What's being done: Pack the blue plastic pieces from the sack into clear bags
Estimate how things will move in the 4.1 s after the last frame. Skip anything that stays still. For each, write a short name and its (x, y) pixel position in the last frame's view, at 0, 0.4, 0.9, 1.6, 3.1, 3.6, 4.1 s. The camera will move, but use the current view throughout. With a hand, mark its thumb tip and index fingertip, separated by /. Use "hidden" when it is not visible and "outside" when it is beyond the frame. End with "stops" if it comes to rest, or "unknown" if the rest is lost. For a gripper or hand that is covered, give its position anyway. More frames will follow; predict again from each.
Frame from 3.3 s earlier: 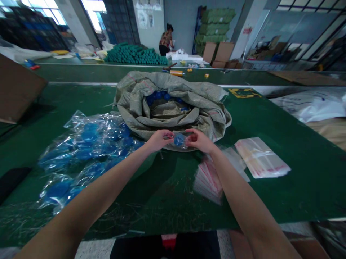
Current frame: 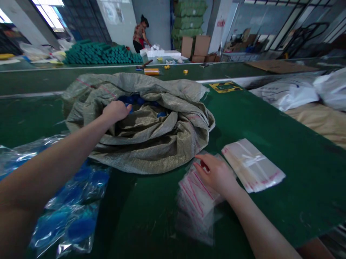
blue plastic disc: (129, 108) (165, 178) outside hidden hidden (157, 200) hidden
left hand: (134, 106)/(124, 114) (168, 176)/(165, 183) outside unknown
right hand: (196, 164)/(193, 159) (156, 183)/(152, 165) outside outside (142, 230)/(151, 198) (205, 185)/(206, 181) (232, 182)/(225, 173)

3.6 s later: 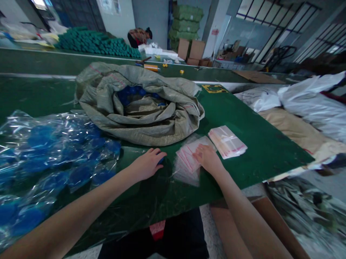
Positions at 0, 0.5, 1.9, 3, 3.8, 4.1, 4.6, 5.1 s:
blue plastic disc: (161, 160) hidden (127, 140) (161, 139) (166, 139) (176, 137) (162, 127) (161, 120)
clear self-seal bag: (199, 149) (201, 144) (146, 150) (157, 160) (154, 160) (149, 146) (153, 132) (148, 131)
left hand: (163, 164)/(166, 155) (153, 154)/(157, 149) (136, 139)/(136, 133) (155, 147)/(158, 144) (152, 142)/(151, 142) (144, 133)/(143, 133) (151, 131)/(156, 129) (150, 125)/(152, 124)
right hand: (195, 153)/(195, 151) (212, 142)/(208, 140) (158, 141)/(159, 143) (163, 136)/(160, 141) (167, 137)/(166, 136) (170, 134)/(171, 133) (155, 117)/(156, 120) (150, 122)/(150, 125)

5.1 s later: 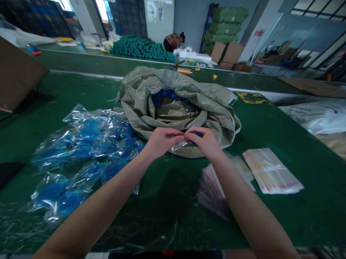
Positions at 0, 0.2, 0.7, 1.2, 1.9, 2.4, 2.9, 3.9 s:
blue plastic disc: (197, 135) (199, 134) (197, 136) (199, 140) (210, 144) (214, 148) (202, 144) (195, 148)
clear self-seal bag: (181, 144) (182, 143) (183, 143) (185, 134) (186, 128) (187, 128) (183, 135) (183, 151)
left hand: (185, 138)/(185, 136) (181, 134)/(183, 136) (181, 137)/(182, 138) (176, 133)/(175, 136) (178, 134)/(176, 136) (177, 135)/(177, 138) (175, 138)/(171, 141) (183, 146)/(179, 149)
right hand: (185, 135)/(184, 138) (188, 134)/(186, 138) (187, 137)/(185, 140) (192, 135)/(193, 140) (199, 136)/(200, 144) (201, 139)/(202, 147) (191, 141)/(193, 147) (192, 153)/(194, 140)

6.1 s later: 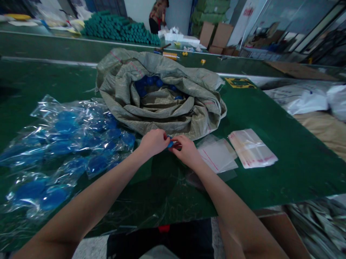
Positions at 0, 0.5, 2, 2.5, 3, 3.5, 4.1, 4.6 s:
blue plastic disc: (171, 143) (167, 144) (158, 122) (160, 127) (157, 131) (162, 137) (166, 136) (163, 135)
clear self-seal bag: (167, 140) (165, 142) (159, 123) (160, 129) (158, 130) (162, 134) (167, 133) (164, 129)
left hand: (169, 138)/(166, 142) (166, 141)/(161, 142) (149, 118)/(148, 125) (153, 121)/(153, 126) (151, 118)/(151, 124) (168, 126)/(166, 121) (171, 126)/(172, 127) (162, 116)/(161, 122)
right hand: (171, 148)/(170, 142) (172, 146)/(173, 151) (167, 113)/(173, 120) (165, 114)/(171, 120) (169, 114)/(173, 119) (171, 120)/(172, 125) (174, 120)/(176, 123) (171, 113)/(175, 118)

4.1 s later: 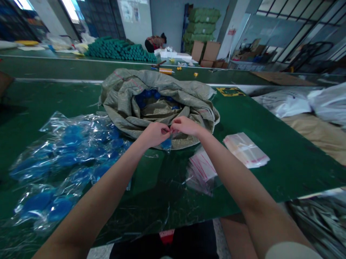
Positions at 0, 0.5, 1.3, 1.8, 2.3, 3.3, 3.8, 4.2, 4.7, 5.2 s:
left hand: (171, 133)/(171, 134) (161, 125)/(161, 130) (156, 125)/(157, 130) (154, 121)/(155, 130) (162, 125)/(160, 126) (174, 125)/(176, 125) (174, 123)/(176, 125) (173, 122)/(175, 125) (171, 121)/(173, 125) (175, 125)/(175, 125)
right hand: (173, 128)/(174, 131) (170, 122)/(174, 126) (169, 127)/(169, 128) (172, 127)/(172, 129) (171, 128)/(172, 129) (176, 126)/(177, 127) (176, 125)/(179, 122) stops

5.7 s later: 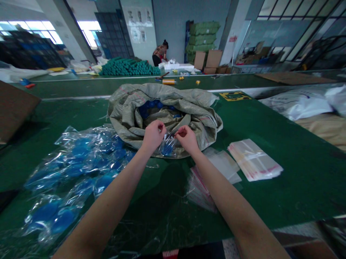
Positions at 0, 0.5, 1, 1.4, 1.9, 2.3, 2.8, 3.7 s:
left hand: (165, 127)/(165, 128) (146, 132)/(143, 134) (167, 135)/(167, 136) (169, 141)/(168, 141) (167, 141)/(167, 143) (167, 140)/(166, 142) (166, 137)/(164, 138) (166, 138)/(166, 138)
right hand: (177, 135)/(179, 132) (178, 134)/(182, 130) (177, 134)/(182, 130) (179, 133)/(183, 128) (180, 133)/(184, 128) (181, 132)/(185, 128) (181, 131)/(185, 127) (176, 138)/(178, 136)

